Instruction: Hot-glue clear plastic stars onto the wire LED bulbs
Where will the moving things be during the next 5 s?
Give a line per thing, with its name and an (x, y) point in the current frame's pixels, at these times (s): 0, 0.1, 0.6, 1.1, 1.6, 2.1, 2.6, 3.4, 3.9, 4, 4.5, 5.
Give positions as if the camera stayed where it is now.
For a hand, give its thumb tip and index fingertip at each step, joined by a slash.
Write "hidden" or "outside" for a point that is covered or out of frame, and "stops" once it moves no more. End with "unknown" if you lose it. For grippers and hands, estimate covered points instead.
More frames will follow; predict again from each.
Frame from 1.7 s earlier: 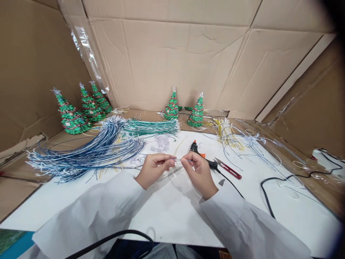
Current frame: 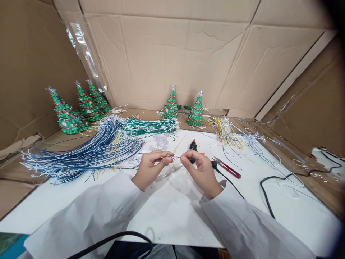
white pen-shaped craft knife: (168, 173) (168, 173) (168, 173) (168, 173) (168, 173) (167, 173) (201, 159) (201, 154) (201, 154) (201, 154) (199, 152) (190, 156)
blue LED wire: (178, 157) (178, 156) (177, 157) (178, 158) (178, 159) (176, 143) (177, 142) (178, 143) (179, 144) stops
clear plastic star: (172, 157) (172, 156) (173, 160) (174, 160) (176, 162) (157, 146) (171, 153) (175, 162) stops
left hand: (173, 158)/(175, 156) (173, 158)/(174, 155) (175, 162)/(177, 163) (176, 163)/(176, 169) (177, 164)/(178, 168) (156, 142)/(159, 145) (173, 157)/(169, 154) (179, 166)/(173, 164) stops
right hand: (182, 158)/(182, 161) (182, 158)/(182, 160) (183, 159)/(182, 163) (183, 160)/(182, 164) (183, 160)/(182, 163) (178, 169)/(173, 170) (201, 160)/(200, 162) (197, 155)/(204, 156) (197, 154)/(204, 156) (198, 155)/(204, 156) (194, 150)/(202, 151) (189, 153)/(192, 155)

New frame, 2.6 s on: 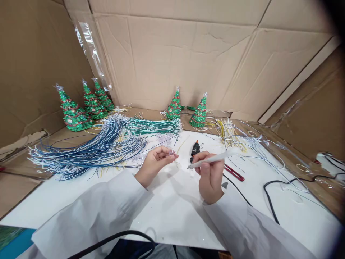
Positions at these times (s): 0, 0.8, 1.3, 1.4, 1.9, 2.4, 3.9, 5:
white pen-shaped craft knife: (208, 160) (207, 155) (207, 155) (207, 155) (204, 153) (194, 157) (188, 183) (179, 201)
blue LED wire: (181, 142) (181, 144) (183, 144) (183, 144) (184, 146) (184, 146) (170, 136) (182, 157)
clear plastic star: (174, 153) (178, 162) (178, 163) (178, 163) (179, 164) (179, 161) (166, 146) (176, 158)
left hand: (177, 157)/(172, 154) (182, 166)/(176, 164) (183, 167)/(176, 165) (183, 167)/(176, 165) (182, 167)/(178, 166) (183, 167)/(176, 166) (166, 147)/(167, 146) (178, 159)/(176, 164)
right hand: (205, 161)/(203, 163) (201, 156)/(208, 157) (201, 155)/(208, 157) (202, 156)/(208, 157) (198, 151)/(205, 152) (193, 153)/(195, 156) (174, 178)/(181, 183) (185, 164)/(182, 155)

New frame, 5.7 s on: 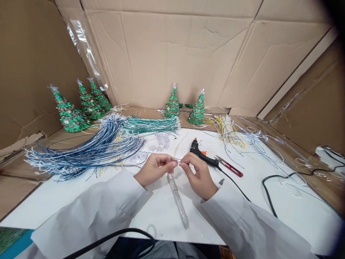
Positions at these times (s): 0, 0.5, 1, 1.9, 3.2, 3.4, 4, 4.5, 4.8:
blue LED wire: (175, 159) (179, 159) (189, 148) (220, 138) hidden hidden hidden hidden hidden
clear plastic star: (178, 163) (174, 156) hidden hidden hidden hidden hidden hidden hidden
clear plastic star: hidden hidden hidden (147, 153) (165, 149) (165, 150) (167, 152) stops
left hand: (178, 163)/(173, 173) (174, 153)/(171, 163) (171, 159)/(174, 164) (147, 157)/(148, 154) (167, 154)/(164, 150) (167, 154)/(165, 150) (169, 157)/(167, 152) stops
right hand: (182, 163)/(181, 170) (180, 159)/(179, 165) (220, 134)/(217, 137) (219, 138)/(220, 132) (187, 158)/(190, 161) (186, 157)/(191, 160) (191, 160)/(193, 162) (193, 160)/(194, 158) (194, 160)/(194, 159)

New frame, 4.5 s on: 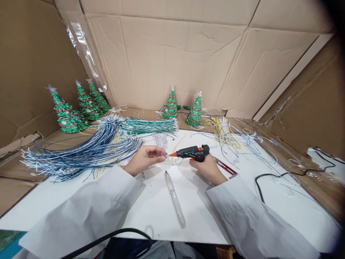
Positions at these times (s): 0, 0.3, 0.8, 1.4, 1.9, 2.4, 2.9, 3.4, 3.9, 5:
black hot glue gun: (193, 153) (193, 152) (192, 152) (189, 153) (189, 155) (187, 157) (187, 153) stops
blue LED wire: hidden hidden hidden hidden (145, 143) (148, 151) (167, 161) (169, 170) (171, 176) (172, 176)
clear plastic star: (166, 155) (166, 155) (164, 152) (159, 146) (141, 143) (149, 152) (169, 154) (168, 152) (170, 156) (170, 158)
left hand: (167, 160)/(166, 155) (167, 159)/(166, 155) (166, 156)/(164, 153) (163, 150)/(158, 147) (144, 147)/(143, 145) (151, 156)/(150, 154) (169, 157)/(170, 155) (169, 155)/(168, 152) (171, 157)/(171, 155) (172, 160)/(172, 157)
right hand: (191, 161)/(192, 159) (192, 161)/(192, 160) (186, 158)/(186, 159) (189, 157)/(191, 157) (193, 163)/(192, 155) (195, 164)/(190, 153) (166, 161)/(161, 151) (178, 153)/(176, 153) (178, 157)/(177, 158) (177, 157)/(179, 163)

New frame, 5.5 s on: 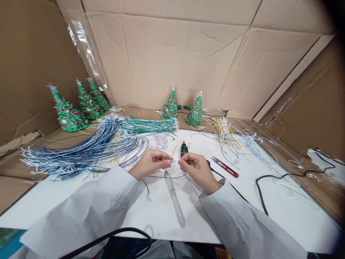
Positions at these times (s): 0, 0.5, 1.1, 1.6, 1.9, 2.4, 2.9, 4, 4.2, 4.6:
right hand: (179, 161)/(181, 166) (178, 162)/(180, 167) (179, 163)/(181, 169) (179, 163)/(180, 169) (179, 164)/(180, 169) (178, 164)/(180, 169) (179, 162)/(180, 167) (178, 159)/(177, 159) (179, 160)/(178, 162) (180, 161)/(178, 165)

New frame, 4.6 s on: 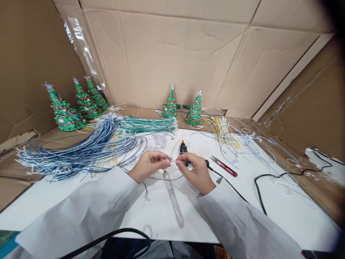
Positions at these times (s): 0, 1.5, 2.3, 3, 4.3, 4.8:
blue LED wire: (170, 179) (190, 149) (202, 134) stops
clear plastic star: hidden hidden hidden (144, 152) (158, 151) (159, 154)
left hand: (173, 163)/(171, 162) (169, 160)/(170, 165) (151, 145)/(151, 148) (144, 158)/(145, 155) (160, 157)/(158, 151) (160, 159)/(161, 153)
right hand: (178, 161)/(177, 164) (210, 137)/(208, 139) (189, 153)/(190, 143) (188, 157)/(185, 154) (182, 160)/(188, 167) (185, 164)/(186, 162)

